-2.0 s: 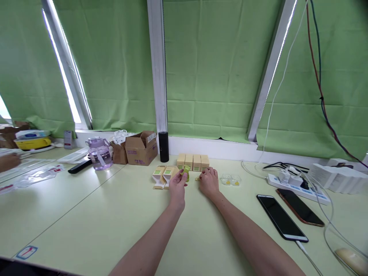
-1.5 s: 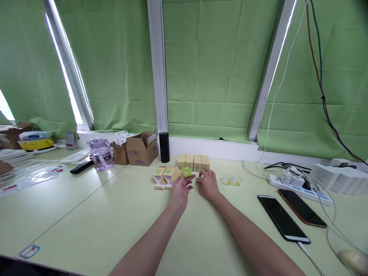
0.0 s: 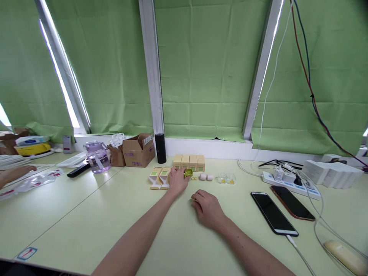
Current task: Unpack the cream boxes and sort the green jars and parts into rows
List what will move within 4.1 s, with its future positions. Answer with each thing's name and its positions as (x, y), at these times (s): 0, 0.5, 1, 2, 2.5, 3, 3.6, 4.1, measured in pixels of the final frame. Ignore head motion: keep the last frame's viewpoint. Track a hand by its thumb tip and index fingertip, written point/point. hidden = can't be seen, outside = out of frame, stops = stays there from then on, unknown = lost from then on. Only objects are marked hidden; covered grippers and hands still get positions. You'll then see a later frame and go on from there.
left hand: (189, 177)/(188, 170) (188, 178)/(188, 175) (187, 180)/(186, 176) (177, 181)/(179, 175) (186, 191)/(190, 185) (187, 198)/(191, 195) stops
right hand: (197, 203)/(192, 202) (197, 202)/(193, 203) (197, 202)/(193, 203) (197, 203)/(193, 203) (197, 203)/(193, 204) (197, 202)/(194, 202) (207, 175)/(203, 172) (205, 167)/(202, 163)

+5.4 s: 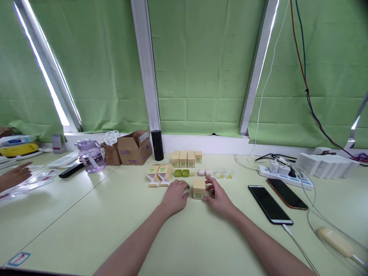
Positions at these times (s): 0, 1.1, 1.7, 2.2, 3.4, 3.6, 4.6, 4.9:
left hand: (187, 194)/(189, 190) (189, 190)/(192, 189) (192, 193)/(191, 184) (200, 196)/(195, 186) (195, 189)/(201, 185) (195, 190)/(202, 186) (195, 191)/(200, 183) (194, 192)/(198, 180)
right hand: (205, 198)/(205, 180) (209, 190)/(206, 183) (210, 189)/(207, 181) (210, 188)/(208, 181) (208, 194)/(209, 180) (208, 195)/(207, 182) (210, 192)/(210, 180) (213, 187)/(217, 175)

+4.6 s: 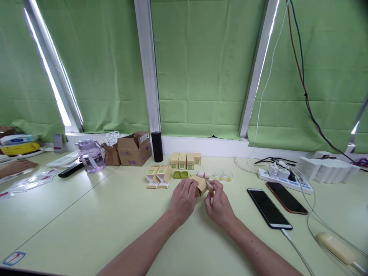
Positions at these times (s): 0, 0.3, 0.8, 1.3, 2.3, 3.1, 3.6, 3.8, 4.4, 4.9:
cream carton with green label: (200, 186) (200, 186) (200, 185) (200, 187) (199, 189) (196, 187) (191, 175) (190, 176) (190, 179) (198, 186)
green jar: hidden hidden hidden (199, 187) (202, 190) (205, 186) (213, 188) (212, 190) (209, 192) (210, 195)
clear plastic cover: hidden hidden hidden hidden hidden (207, 187) (212, 191) (211, 193) (209, 196) (210, 197)
left hand: (193, 193)/(199, 185) (193, 194)/(197, 182) (194, 195)/(200, 187) (196, 196)/(199, 179) (197, 198)/(201, 181) (192, 194)/(198, 178) (189, 184)/(186, 168) (190, 181)/(183, 167) (187, 179)/(189, 176) (193, 182)/(196, 179)
right hand: (208, 194)/(209, 182) (211, 189)/(215, 177) (207, 201)/(195, 197) (213, 188)/(206, 182) (209, 193)/(204, 189) (212, 183)/(213, 187) (216, 180)/(218, 184) (214, 182)/(215, 187) (210, 186)/(209, 183) (203, 189)/(203, 185)

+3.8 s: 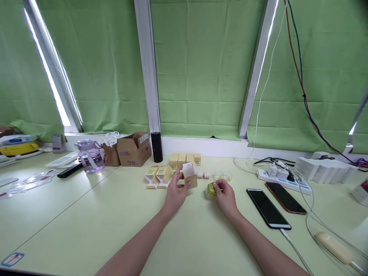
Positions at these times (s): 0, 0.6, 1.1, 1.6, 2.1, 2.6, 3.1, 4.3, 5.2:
cream carton with green label: (190, 176) (190, 179) (198, 186) (204, 182) stops
left hand: (190, 181)/(182, 167) (186, 179)/(188, 176) (192, 182)/(195, 179) (199, 195)/(199, 177) (200, 191)/(199, 178) stops
right hand: (213, 182)/(214, 187) (210, 186)/(208, 183) (203, 189)/(202, 185) (210, 183)/(209, 182) (209, 184)/(208, 182) (207, 186)/(207, 182) (206, 186)/(207, 182) (209, 183)/(207, 181) (208, 184)/(204, 187)

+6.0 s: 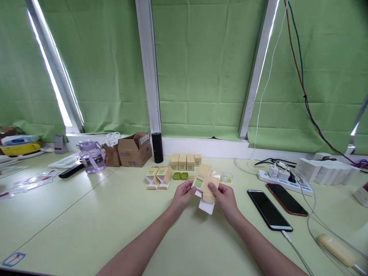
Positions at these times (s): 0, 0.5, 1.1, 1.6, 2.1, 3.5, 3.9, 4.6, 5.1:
cream carton with green label: (205, 186) (205, 188) (201, 185) (183, 166) (159, 193) (157, 198) stops
green jar: (210, 196) (210, 196) (210, 196) (210, 196) (210, 196) (212, 190) (213, 185) (210, 185) (205, 186)
clear plastic cover: (210, 198) (210, 198) (210, 198) (210, 198) (210, 198) (210, 193) (212, 188) (211, 188) (208, 187)
left hand: (199, 187)/(200, 183) (200, 188)/(197, 192) (186, 185)/(191, 181) (177, 174)/(176, 175) (151, 192)/(147, 203) (197, 190)/(199, 185) (196, 192)/(200, 187) (197, 187)/(200, 188) (198, 183)/(199, 183)
right hand: (210, 183)/(206, 187) (209, 185)/(204, 188) (218, 180)/(215, 182) (219, 181)/(216, 182) (218, 182)/(215, 183) (209, 195)/(211, 186) (218, 180)/(209, 185) (217, 182)/(210, 181) (208, 189)/(211, 178)

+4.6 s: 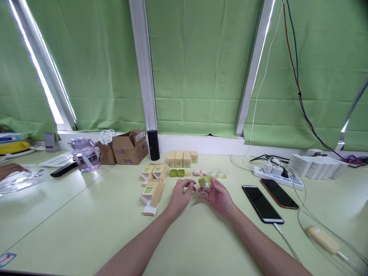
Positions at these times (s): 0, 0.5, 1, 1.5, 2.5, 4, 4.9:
green jar: (204, 182) (199, 183) (197, 184) (196, 186) (186, 178) (185, 179) (194, 187)
clear plastic cover: (206, 184) (203, 184) (201, 185) (201, 186) (201, 184) (227, 179) (226, 181)
left hand: (193, 183)/(195, 185) (194, 180)/(194, 180) (194, 181)/(192, 181) (192, 182)/(191, 184) (183, 174)/(181, 179) (184, 178)/(182, 181) (192, 185)/(190, 189)
right hand: (212, 178)/(205, 178) (203, 185)/(206, 174) (198, 191)/(205, 178) (197, 194)/(202, 180) (202, 190)/(205, 176) (234, 183)/(228, 176) (203, 191)/(195, 184)

